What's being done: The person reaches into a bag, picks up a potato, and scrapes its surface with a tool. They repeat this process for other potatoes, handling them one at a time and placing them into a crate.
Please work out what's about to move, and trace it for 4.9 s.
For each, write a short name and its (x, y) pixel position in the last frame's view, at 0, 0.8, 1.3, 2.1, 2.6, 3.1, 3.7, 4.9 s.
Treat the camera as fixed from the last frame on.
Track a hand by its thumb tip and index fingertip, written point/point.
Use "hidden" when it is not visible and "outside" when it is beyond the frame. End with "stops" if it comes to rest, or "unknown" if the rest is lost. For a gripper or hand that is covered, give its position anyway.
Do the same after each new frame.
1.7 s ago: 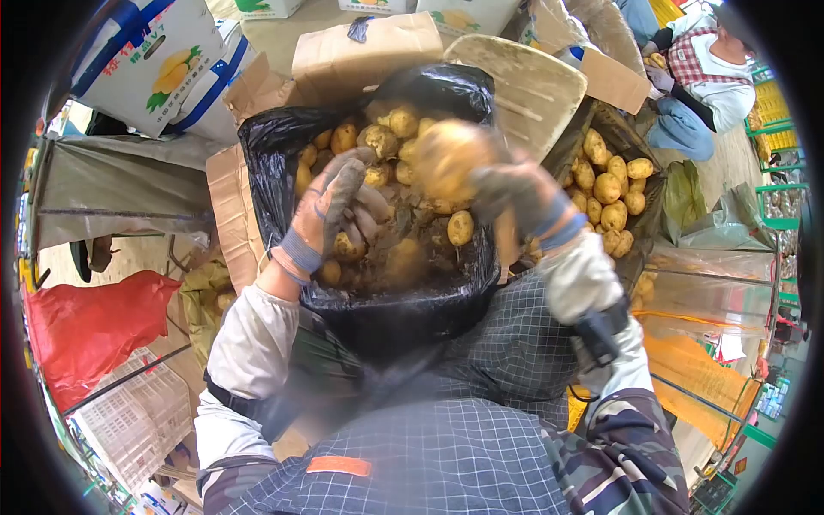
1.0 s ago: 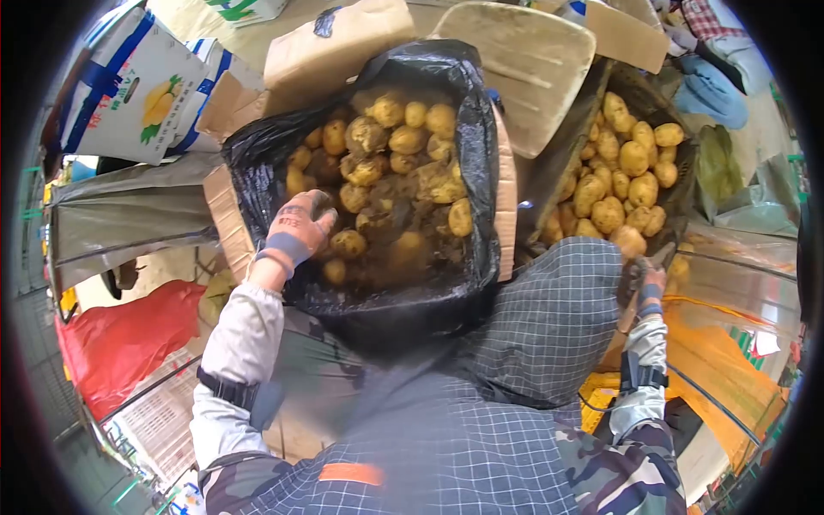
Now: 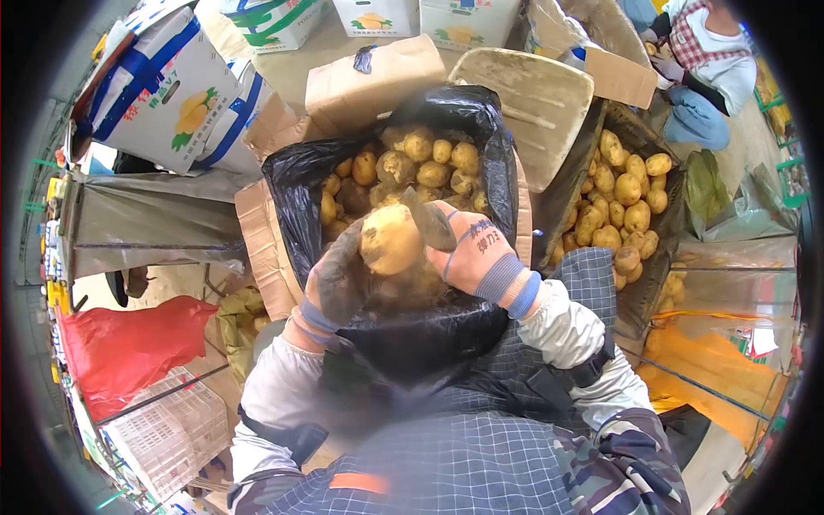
wooden-handled knife: (434, 229) (438, 202) (634, 254) (646, 206) (505, 207) (511, 178) (440, 213) (416, 230)
yellow potato: (390, 239) (395, 214) (628, 211) hidden hidden hidden hidden hidden
yellow potato: hidden hidden (394, 199) (184, 129) hidden hidden hidden hidden
oval yellow potato: hidden hidden hidden hidden hidden (330, 190) (375, 210) (389, 207)
left hand: (352, 240)/(384, 218) (369, 207)/(387, 187) (408, 203)/(399, 170) (150, 121)/(186, 98) (131, 182)/(115, 155) (341, 211)/(346, 200) (335, 188)/(383, 191) (366, 209)/(379, 194)
right hand: (424, 249)/(427, 216) (417, 226)/(418, 183) (639, 209)/(630, 205) (645, 165)/(633, 154) (466, 176)/(458, 160) (480, 177)/(480, 166) (432, 231)/(439, 190) (424, 243)/(428, 189)

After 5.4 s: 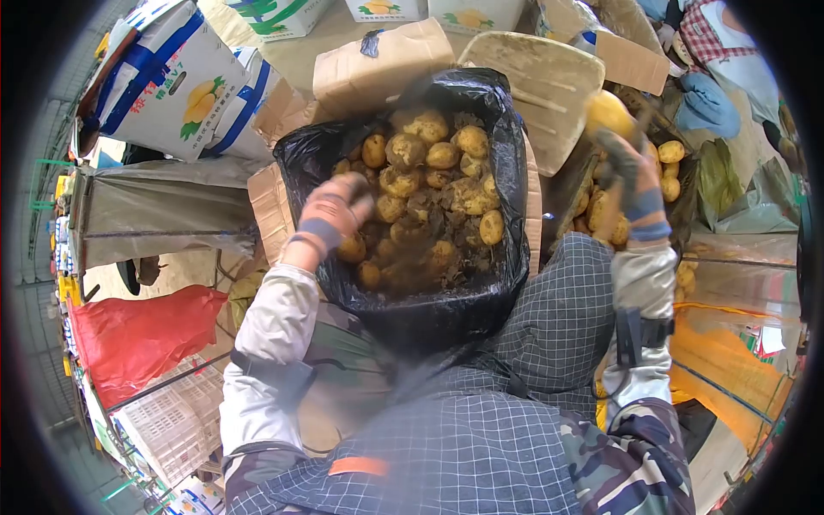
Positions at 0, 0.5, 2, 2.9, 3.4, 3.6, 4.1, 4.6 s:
wooden-handled knife: (621, 187) (661, 277) (443, 189) (462, 234) (464, 200) (439, 228) (485, 233) (644, 286)
oval yellow potato: (609, 120) (645, 249) hidden hidden hidden hidden hidden hidden
large oblong yellow potato: hidden (363, 248) (384, 208) (406, 205) (389, 212) (395, 217) (423, 203) (650, 255)
left hand: (369, 200)/(361, 179) (369, 259)/(359, 234) (376, 226)/(376, 178) (352, 198)/(379, 195) (401, 254)/(368, 187) (410, 250)/(378, 190) (363, 192)/(385, 178) (370, 279)/(375, 263)
right hand: (606, 139)/(598, 133) (683, 233)/(672, 224) (433, 220)/(432, 179) (429, 188)/(407, 211) (440, 214)/(453, 187) (437, 241)/(451, 212) (436, 214)/(432, 182) (666, 253)/(654, 249)

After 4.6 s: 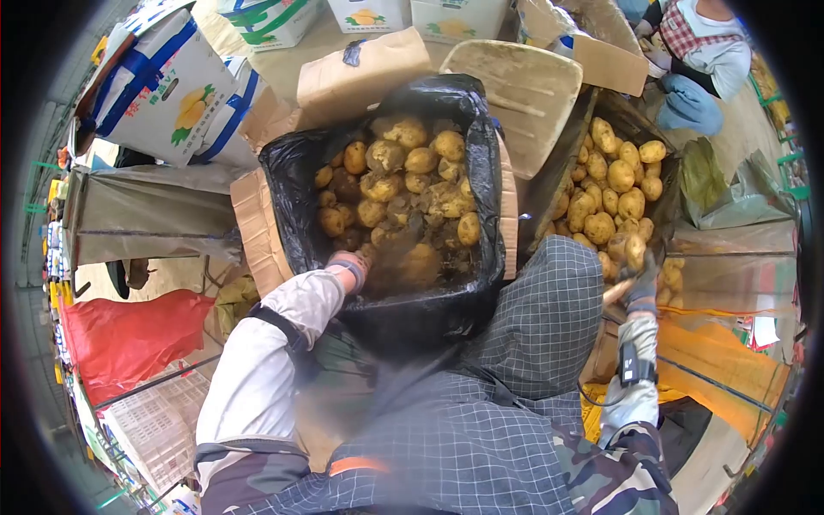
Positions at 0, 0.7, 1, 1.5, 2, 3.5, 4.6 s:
wooden-handled knife: (627, 283) (543, 207) (549, 190) (475, 192) (430, 205) (783, 382) (461, 195)
large oblong yellow potato: (632, 252) (622, 280) stops
small oval yellow potato: (469, 228) (469, 228) (449, 224) (388, 215) (380, 206) hidden hidden
small round yellow potato: hidden (433, 244) (467, 249) (364, 264) (360, 254) (378, 219) hidden
left hand: (352, 283)/(357, 268) (447, 217)/(453, 223) (497, 233)/(505, 230) (367, 232)/(413, 199) (361, 207)/(396, 195) (353, 227)/(383, 184) (322, 199)/(318, 177)
right hand: (648, 249)/(636, 246) (551, 150)/(526, 141) (541, 139)/(523, 136) (443, 201)/(437, 184) (410, 221)/(407, 198) (791, 365)/(793, 360) (434, 206)/(454, 180)

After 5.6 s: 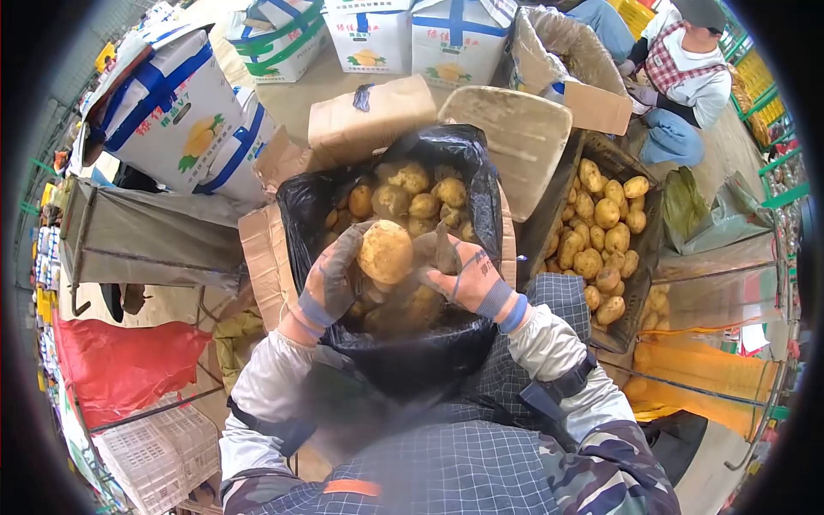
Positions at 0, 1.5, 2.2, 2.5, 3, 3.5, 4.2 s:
wooden-handled knife: (445, 255) (518, 233) (500, 254) (482, 269) (476, 304) (483, 272) (606, 300)
speckled yellow potato: (385, 252) (490, 192) (473, 206) (449, 233) (448, 248) (446, 244) (603, 276)
smooth yellow potato: hidden hidden (356, 231) (349, 263) (405, 256) (410, 287) (166, 255)
left hand: (349, 232)/(386, 229) (369, 212)/(375, 182) (327, 209)/(364, 229) (299, 232)/(373, 241) (377, 239)/(408, 262) (411, 272)/(433, 246) (128, 242)/(168, 218)
right hand: (424, 273)/(429, 233) (500, 203)/(488, 197) (492, 220)/(484, 205) (485, 232)/(453, 235) (465, 260)/(438, 264) (449, 258)/(454, 220) (620, 264)/(611, 263)

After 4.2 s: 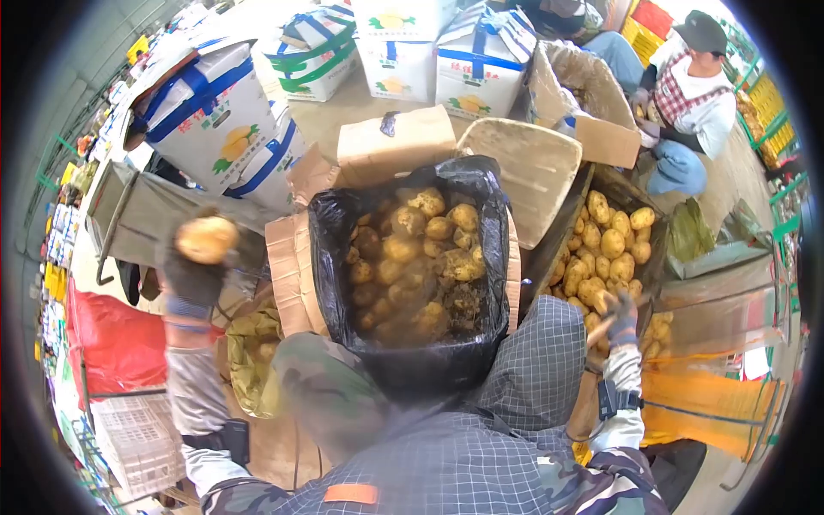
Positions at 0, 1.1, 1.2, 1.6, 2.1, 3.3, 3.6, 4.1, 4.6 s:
wooden-handled knife: (606, 324) (762, 316) (777, 306) (519, 275) (442, 263) (438, 265) (437, 260) (463, 236) (470, 225)
round yellow potato: hidden (451, 220) (455, 225) (406, 262) (409, 261) (409, 254) (404, 249) hidden hidden
left hand: (173, 221)/(212, 208) (457, 230)/(457, 204) (456, 228)/(457, 215) (375, 241)/(416, 237) (417, 281)/(418, 240) (386, 234)/(425, 252) (394, 238)/(405, 239) (105, 207)/(83, 212) (424, 230)/(403, 200)
right hand: (620, 290)/(613, 289) (800, 307)/(793, 286) (803, 300)/(796, 284) (506, 249)/(505, 224) (431, 277)/(437, 249) (432, 274)/(434, 241) (443, 273)/(450, 235) (468, 249)/(474, 234) (466, 235)/(482, 211)

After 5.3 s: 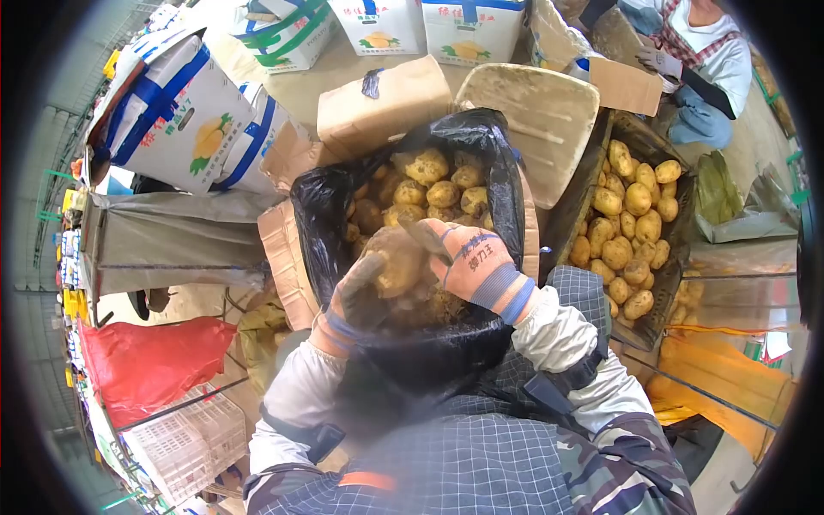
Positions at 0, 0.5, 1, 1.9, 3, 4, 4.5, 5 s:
wooden-handled knife: (435, 245) (431, 250) (444, 270) (459, 246) (446, 240) (442, 249) (443, 245) (442, 236)
mud-covered potato: (394, 261) (411, 284) (396, 270) (394, 255) (418, 271) (398, 251) (408, 248) (412, 251)
left hand: (373, 254)/(415, 247) (419, 295)/(418, 263) (400, 275)/(395, 241) (353, 244)/(395, 232) (397, 279)/(414, 245) (391, 269)/(396, 217) (419, 269)/(401, 215) (420, 262)/(407, 224)
right hand: (433, 260)/(429, 222) (445, 260)/(441, 247) (440, 270)/(431, 262) (428, 245)/(419, 226) (455, 240)/(454, 232) (434, 251)/(430, 228) (436, 247)/(435, 237) (438, 246)/(440, 232)

